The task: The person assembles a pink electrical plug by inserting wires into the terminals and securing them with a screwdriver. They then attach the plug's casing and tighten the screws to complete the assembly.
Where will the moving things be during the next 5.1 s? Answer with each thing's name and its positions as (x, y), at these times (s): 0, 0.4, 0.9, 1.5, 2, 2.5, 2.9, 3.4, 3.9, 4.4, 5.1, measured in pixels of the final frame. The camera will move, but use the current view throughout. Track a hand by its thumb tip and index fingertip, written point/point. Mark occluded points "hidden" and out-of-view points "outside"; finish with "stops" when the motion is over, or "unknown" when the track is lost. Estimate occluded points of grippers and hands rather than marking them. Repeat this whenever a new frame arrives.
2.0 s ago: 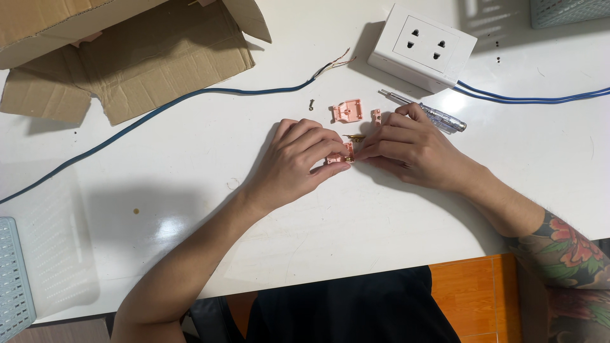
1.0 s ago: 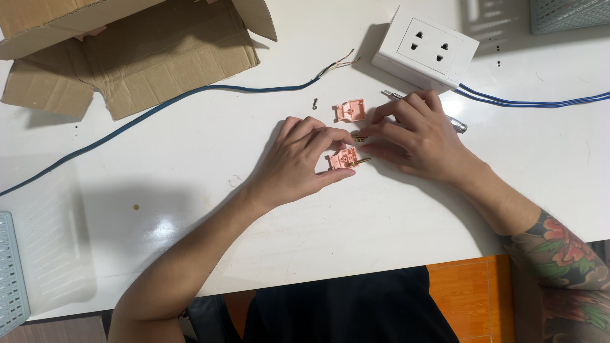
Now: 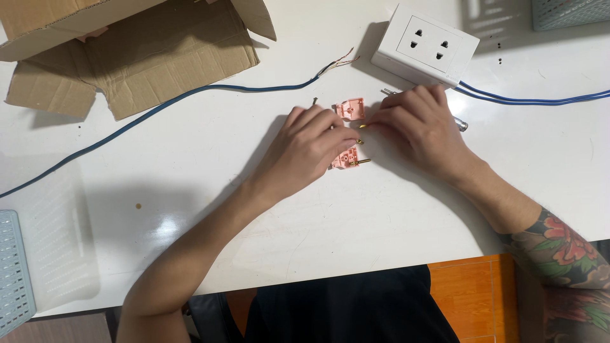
brass plug pin: (364, 126) (383, 102) (364, 120) (368, 127) (363, 143) (359, 151) (361, 151) (362, 151) (360, 152) (366, 150) (364, 148)
left hand: (354, 143)/(352, 138) (356, 139)/(355, 141) (361, 124)/(368, 107) (360, 127)/(365, 116) (351, 148)/(356, 139) (349, 157)/(352, 155) (353, 164)/(357, 155) (353, 169)/(358, 151) (352, 168)/(359, 151) (351, 168)/(355, 155) (350, 170)/(356, 141)
right hand: (374, 123)/(375, 117) (389, 117)/(396, 109) (381, 124)/(372, 120) (382, 130)/(380, 124) (369, 149)/(362, 145) (366, 156)/(363, 152) (367, 157)/(364, 154) (367, 154)/(365, 150) (368, 155)/(365, 152) (376, 145)/(373, 142) (383, 125)/(386, 107)

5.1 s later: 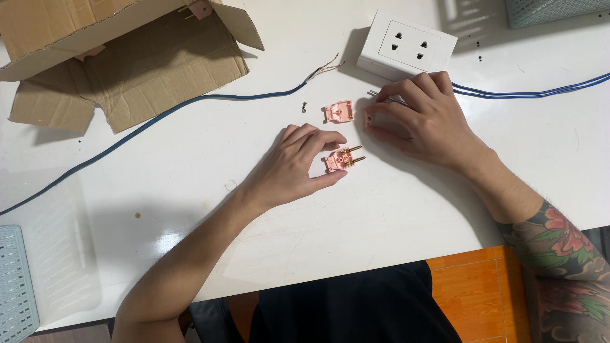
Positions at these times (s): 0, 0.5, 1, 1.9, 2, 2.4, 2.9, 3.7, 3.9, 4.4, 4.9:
pink plug cover half: (338, 112) (338, 112) (338, 112) (338, 112) (338, 112) (338, 112) (340, 116) (340, 136) (341, 137) (343, 158) (343, 159)
small pink pin retainer: (368, 117) (347, 160) (348, 159) (348, 157) (348, 157) (347, 157) (348, 157) hidden hidden hidden hidden
left hand: (341, 170)/(344, 142) (340, 169)/(341, 137) (340, 169)/(341, 138) (341, 169)/(340, 138) (341, 169)/(341, 137) (341, 169)/(340, 136) (303, 120)/(303, 114) (335, 142)/(329, 139) (338, 146)/(329, 140) (318, 133)/(318, 121) (306, 126)/(310, 116)
right hand: (370, 126)/(372, 108) (345, 170)/(348, 150) (348, 170)/(349, 149) (350, 172)/(349, 147) (348, 172)/(348, 149) (353, 146)/(351, 126) (351, 123)/(348, 115) (342, 150)/(344, 127) (346, 150)/(346, 127) (356, 167)/(348, 152) (353, 168)/(344, 156)

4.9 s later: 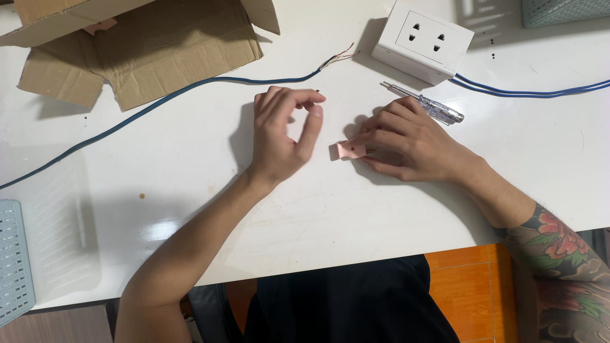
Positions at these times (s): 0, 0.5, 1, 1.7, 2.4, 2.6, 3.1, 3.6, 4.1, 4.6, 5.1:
small dark screw: (317, 91) (317, 91) (317, 91) (317, 91) (317, 91) (317, 91) hidden hidden hidden (378, 121) (370, 123)
left hand: (319, 111)/(323, 102) (361, 164)/(359, 138) (356, 152)/(356, 147) (355, 157)/(351, 138) (355, 157)/(345, 140) (354, 157)/(352, 144) (350, 156)/(351, 146) (346, 159)/(345, 144) (347, 159)/(343, 142) (348, 160)/(348, 135) (335, 133)/(337, 127)
right hand: (361, 159)/(353, 146) (371, 127)/(366, 113) (318, 95)/(318, 94) (358, 120)/(368, 112) (359, 139)/(360, 131) (350, 106)/(349, 96) (330, 91)/(333, 91) (357, 145)/(362, 138) (359, 145)/(365, 140) (381, 120)/(382, 114) (375, 121)/(378, 117)

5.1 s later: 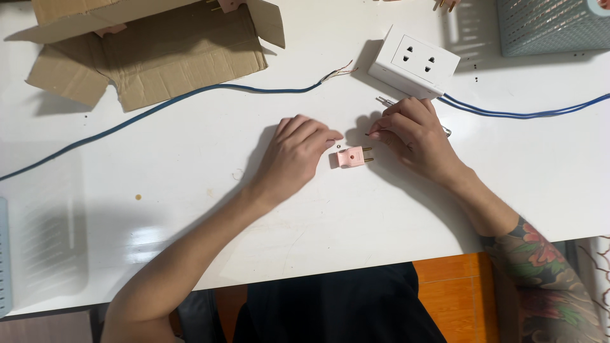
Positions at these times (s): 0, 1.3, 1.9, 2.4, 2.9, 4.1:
pink plug cover half: (350, 157) (350, 157) (351, 158) (351, 156) (350, 155) (345, 143)
brass plug pin: (368, 160) (368, 160) (367, 162) (367, 159) hidden (362, 130)
brass plug pin: (367, 149) (367, 149) (365, 152) hidden hidden (366, 133)
small dark screw: (367, 134) (370, 136) (369, 138) (362, 146) (364, 147) hidden
left hand: (335, 142)/(338, 136) (349, 174)/(356, 152) (345, 166)/(348, 163) (343, 162)/(346, 161) (343, 158)/(348, 152) (354, 161)/(350, 144)
right hand: (372, 133)/(375, 129) (374, 136)/(379, 131) (373, 138)/(377, 133) (368, 147)/(373, 140) (368, 147)/(371, 140) (359, 147)/(364, 145)

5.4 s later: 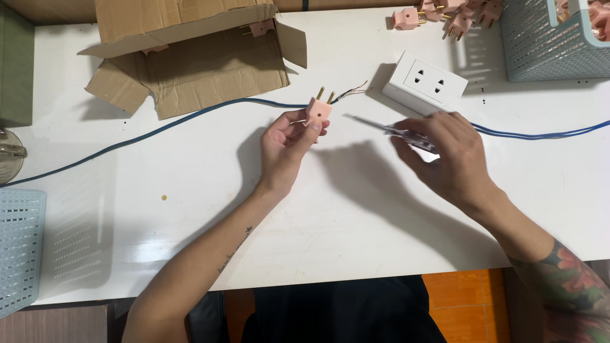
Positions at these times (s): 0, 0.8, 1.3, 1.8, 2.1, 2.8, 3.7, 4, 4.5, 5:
clear-handled tester screwdriver: (398, 132) (343, 124) (343, 125) (346, 123) (347, 122) (347, 123) (358, 138) (360, 135) stops
left hand: (320, 124)/(316, 112) (309, 119)/(306, 111) (309, 122)/(306, 115) (308, 122)/(307, 118) (308, 122)/(307, 119) (308, 122)/(308, 117) (317, 131)/(308, 123) stops
right hand: (394, 138)/(397, 128) (353, 127)/(353, 122) (352, 132)/(353, 128) (348, 127)/(356, 123) (347, 127)/(354, 122) (347, 128)/(355, 124) (360, 144)/(363, 137) (362, 145)/(363, 130) (361, 147)/(367, 143) (362, 145)/(362, 133)

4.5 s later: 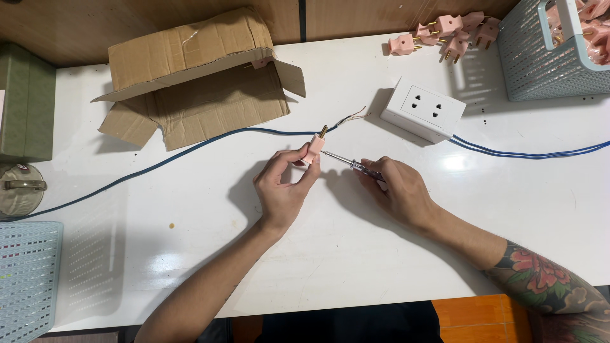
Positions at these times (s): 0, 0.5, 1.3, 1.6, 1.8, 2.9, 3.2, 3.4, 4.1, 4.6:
pink plug base half: (316, 149) (317, 150) (323, 151) (323, 153) (324, 156) (327, 160) (327, 159) (327, 159) (334, 178) (336, 180)
pink plug cover half: (313, 147) (313, 148) (320, 148) (320, 151) (321, 153) (324, 157) (324, 157) (323, 156) (330, 174) (332, 175)
brass plug pin: hidden hidden (334, 138) (335, 140) (336, 146) (340, 149) (340, 149) (339, 148) (350, 173) (352, 175)
brass plug pin: hidden hidden (330, 133) (330, 135) (331, 138) (334, 142) (334, 142) (333, 141) (344, 161) (347, 162)
left hand: (317, 158)/(309, 155) (316, 159)/(309, 154) (320, 162)/(315, 157) (322, 162)/(316, 158) (323, 165)/(318, 163) (320, 166)/(321, 162) (321, 166)/(321, 161) (322, 166)/(320, 162) (325, 173)/(327, 177) (326, 172)/(327, 179)

